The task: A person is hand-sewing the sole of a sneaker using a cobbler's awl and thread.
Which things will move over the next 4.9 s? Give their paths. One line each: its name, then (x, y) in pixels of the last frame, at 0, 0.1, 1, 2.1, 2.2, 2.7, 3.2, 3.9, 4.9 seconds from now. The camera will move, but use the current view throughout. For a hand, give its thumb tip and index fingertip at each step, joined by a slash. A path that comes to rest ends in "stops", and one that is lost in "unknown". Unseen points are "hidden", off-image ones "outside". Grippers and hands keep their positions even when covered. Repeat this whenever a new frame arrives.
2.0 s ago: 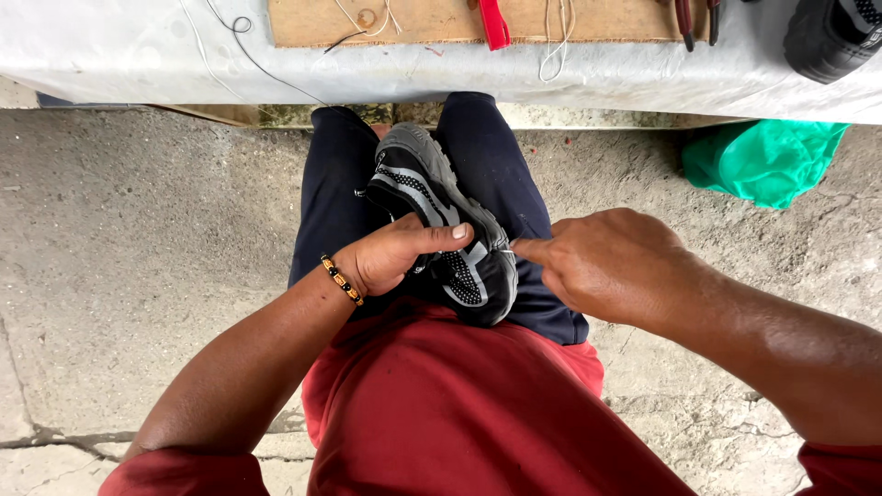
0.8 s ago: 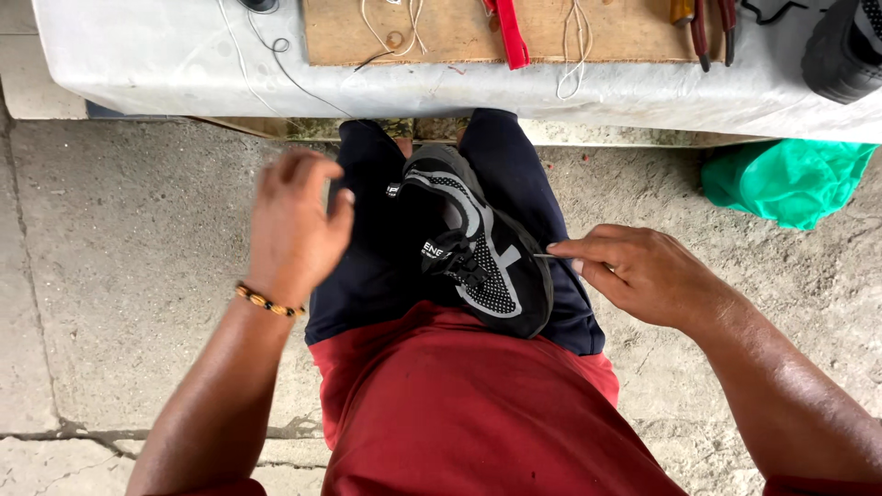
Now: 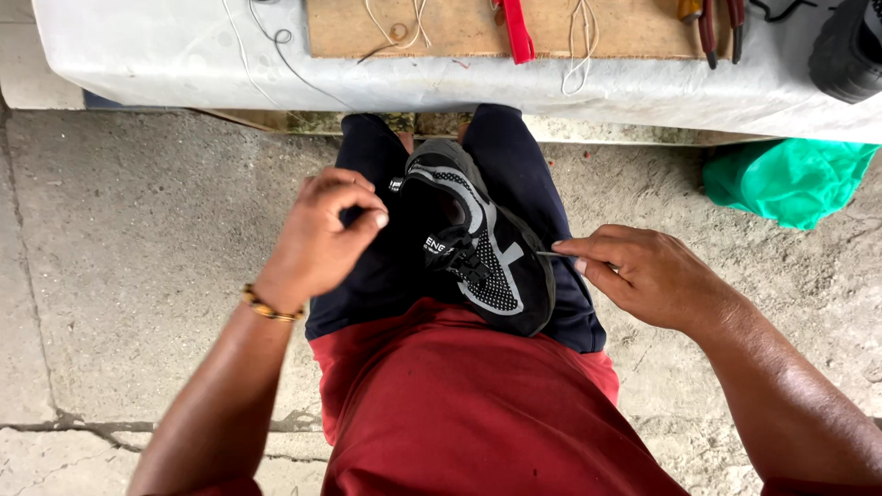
cobbler's awl: (575, 258) (573, 257) (565, 266) (613, 277) (603, 287) (577, 262) (587, 257) (635, 259) (556, 257)
left hand: (381, 217)/(381, 212) (389, 224)/(406, 210) (479, 262)/(503, 263) (479, 245)/(479, 238) (447, 245)/(444, 236) (377, 215)/(376, 212) (392, 206)/(387, 207) (403, 222)/(389, 242) (419, 228)/(386, 241)
right hand: (586, 264)/(555, 248) (582, 265)/(553, 247) (570, 268)/(545, 255) (614, 256)/(598, 282) (597, 259)/(582, 282) (578, 262)/(564, 254) (588, 257)/(579, 253) (609, 258)/(597, 241) (523, 265)/(560, 267)

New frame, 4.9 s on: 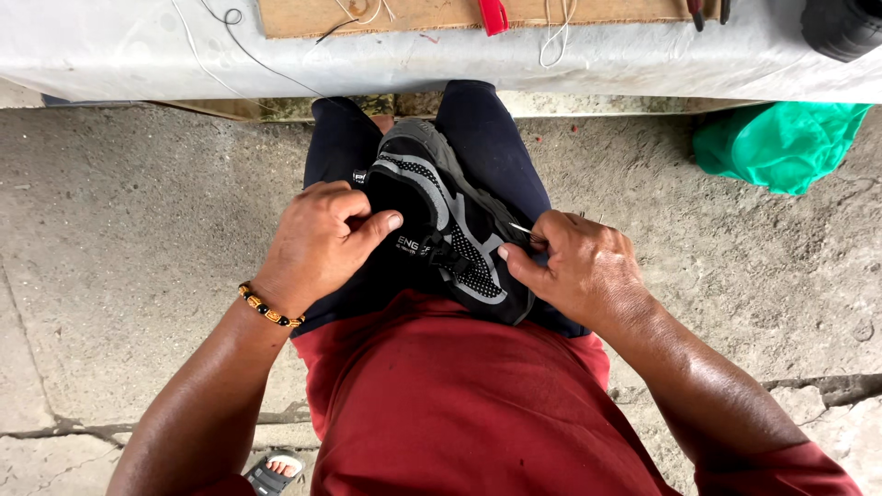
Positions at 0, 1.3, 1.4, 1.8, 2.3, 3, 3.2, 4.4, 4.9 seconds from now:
cobbler's awl: (540, 238) (574, 270) (574, 270) (556, 261) (548, 255) (577, 245) (574, 244) (572, 249) (559, 252)
left hand: (395, 215)/(361, 231) (467, 211)/(489, 237) (468, 215)/(490, 238) (467, 229)/(498, 241) (489, 247)/(499, 224) (347, 210)/(359, 210) (419, 209)/(423, 205) (439, 227)/(451, 236) (455, 249)/(458, 265)
right hand: (506, 249)/(544, 248) (595, 284)/(555, 254) (598, 284)/(558, 253) (580, 276)/(543, 254) (562, 257)/(526, 245) (579, 256)/(552, 232) (575, 257)/(551, 233) (563, 254)/(553, 237) (561, 262)/(555, 252)

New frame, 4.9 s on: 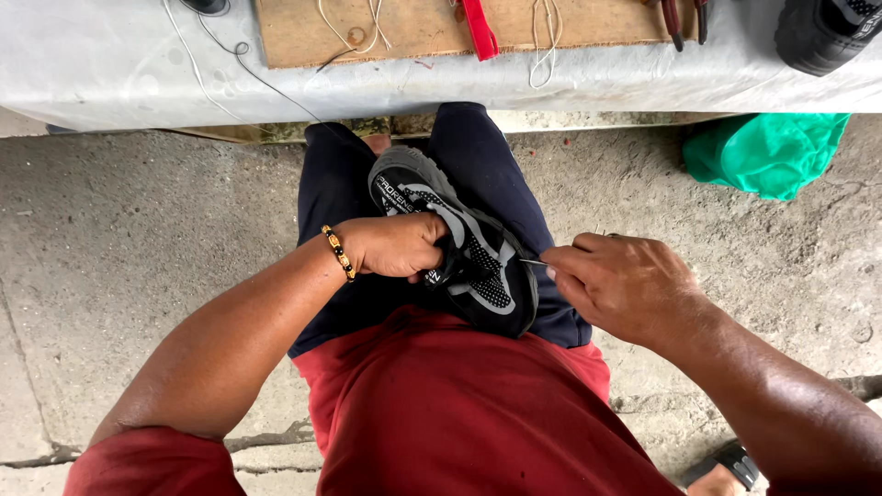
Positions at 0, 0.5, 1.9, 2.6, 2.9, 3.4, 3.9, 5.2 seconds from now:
cobbler's awl: (554, 265) (560, 258) (577, 277) (624, 270) (567, 274) (587, 274) (562, 253) (575, 256)
black sewing thread: (281, 95) (281, 96) (287, 98) (292, 97) (284, 96) (286, 104) (288, 100) (298, 103)
left hand: (453, 264)/(457, 280) (453, 251)/(452, 265) (458, 247)/(468, 232) (453, 252)/(457, 238) (457, 250)/(462, 236) (418, 260)/(415, 253) (342, 218)/(343, 193) (401, 239)/(403, 238)
right hand: (556, 274)/(551, 264) (533, 259)/(562, 259) (567, 278)/(551, 258) (608, 273)/(588, 258) (556, 277)/(542, 269) (567, 261)/(571, 272) (557, 250)/(545, 240) (553, 259)/(535, 234)

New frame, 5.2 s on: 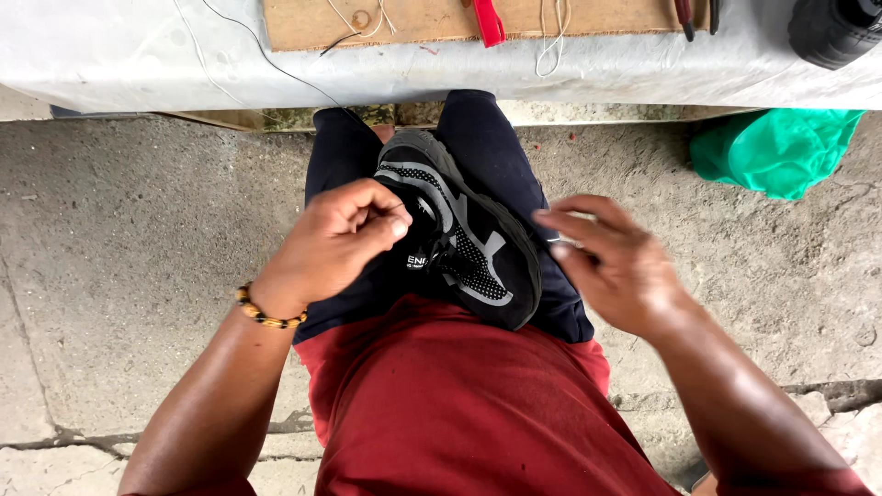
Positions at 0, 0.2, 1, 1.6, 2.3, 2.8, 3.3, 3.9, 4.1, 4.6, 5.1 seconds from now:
cobbler's awl: (579, 247) (565, 233) (542, 237) (600, 247) (576, 283) (570, 274) (545, 267) (583, 239) stops
left hand: (403, 226)/(405, 225) (409, 231)/(429, 219) (411, 216)/(377, 222) (506, 244)/(501, 247) (478, 241)/(488, 253) (482, 243)/(494, 258) (484, 254)/(499, 265) (405, 247)/(376, 201) (338, 214)/(342, 211) (389, 218)/(385, 212) (333, 217)/(334, 202)
right hand: (556, 250)/(538, 224) (554, 240)/(552, 254) (509, 250)/(543, 248) (599, 232)/(576, 209) (593, 298)/(557, 265) (597, 303)/(562, 266) (564, 280)/(533, 262) (578, 245)/(560, 220) (580, 249)/(561, 226) stops

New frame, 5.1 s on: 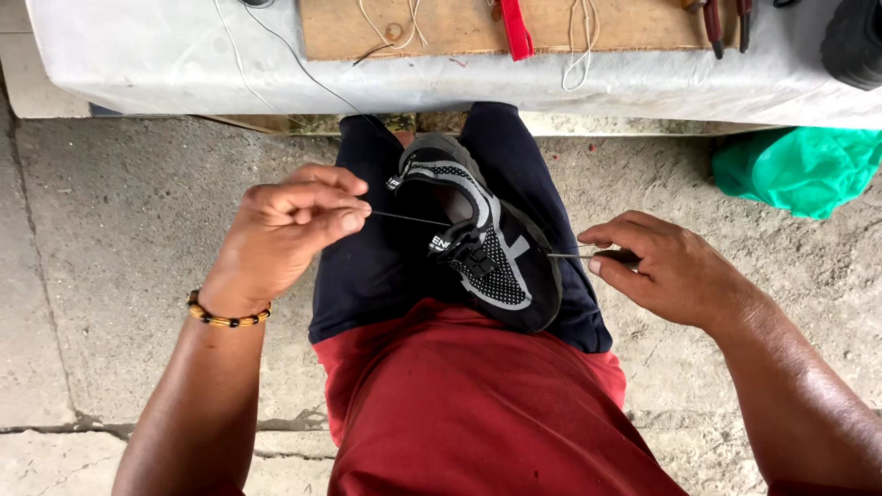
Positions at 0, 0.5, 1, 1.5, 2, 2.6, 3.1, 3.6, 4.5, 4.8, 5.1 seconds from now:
cobbler's awl: (602, 256) (596, 260) (584, 269) (579, 269) (600, 257) (592, 274) (596, 270) (595, 255) (752, 280) (582, 264) (657, 292)
left hand: (359, 222)/(362, 208) (436, 227)/(429, 239) (458, 239)/(467, 257) (466, 251)/(468, 262) (477, 245)/(488, 250) (451, 239)/(445, 231) (397, 213)/(406, 199) (434, 251)/(449, 235) (425, 237)/(438, 235) (421, 244)/(427, 242) (420, 237)/(420, 231)
right hand: (599, 264)/(583, 244) (597, 269)/(575, 252) (589, 273)/(575, 263) (579, 274)/(574, 266) (559, 257)/(617, 269) (551, 293)/(570, 284) (593, 262)/(581, 254) (604, 252)/(586, 249) (823, 250)/(767, 193) (561, 267)/(560, 257) (670, 262)/(654, 295)

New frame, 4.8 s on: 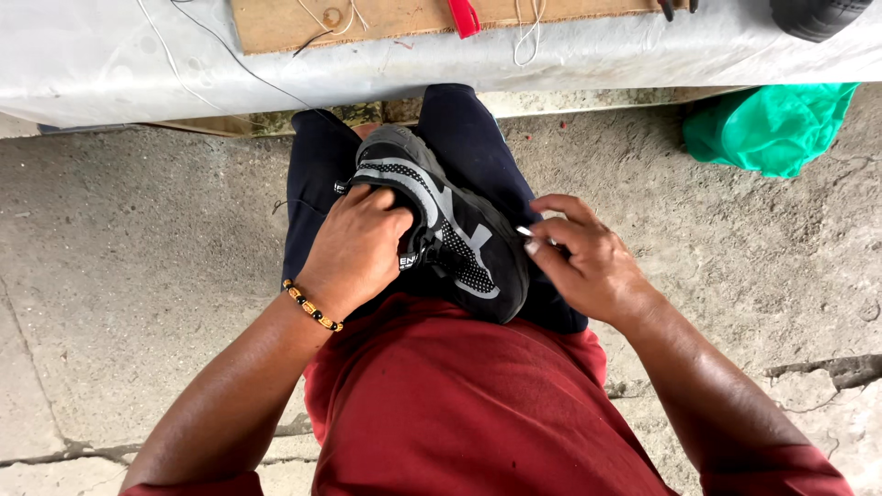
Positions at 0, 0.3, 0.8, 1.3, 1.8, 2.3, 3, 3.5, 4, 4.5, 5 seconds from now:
black and grey sneaker: (444, 223) (441, 222) (443, 222) (440, 222) (437, 220) (451, 223) (449, 228) (444, 229) (439, 231) (454, 227) (448, 205)
cobbler's awl: (551, 244) (622, 267) (554, 241) (545, 241) (597, 232) (578, 282) (576, 282) (557, 264) (541, 264) (567, 244) (573, 195)
left hand: (390, 238)/(396, 235) (387, 231)/(387, 225) (380, 242)/(381, 258) (411, 235)/(387, 236) (366, 209)/(331, 212) (471, 195)/(489, 233) (472, 221)/(492, 247) (471, 245)/(495, 255) (452, 257)/(467, 249) (374, 206)/(383, 201) (356, 219)/(352, 218)
right hand: (531, 249)/(530, 239) (632, 235)/(620, 270) (507, 263)/(540, 259) (505, 259)/(537, 261) (603, 212)/(592, 202) (585, 299)/(558, 260) (593, 294)/(555, 263) (586, 280)/(546, 258) (552, 273)/(510, 254) (574, 251)/(543, 238) (574, 200)/(552, 188)

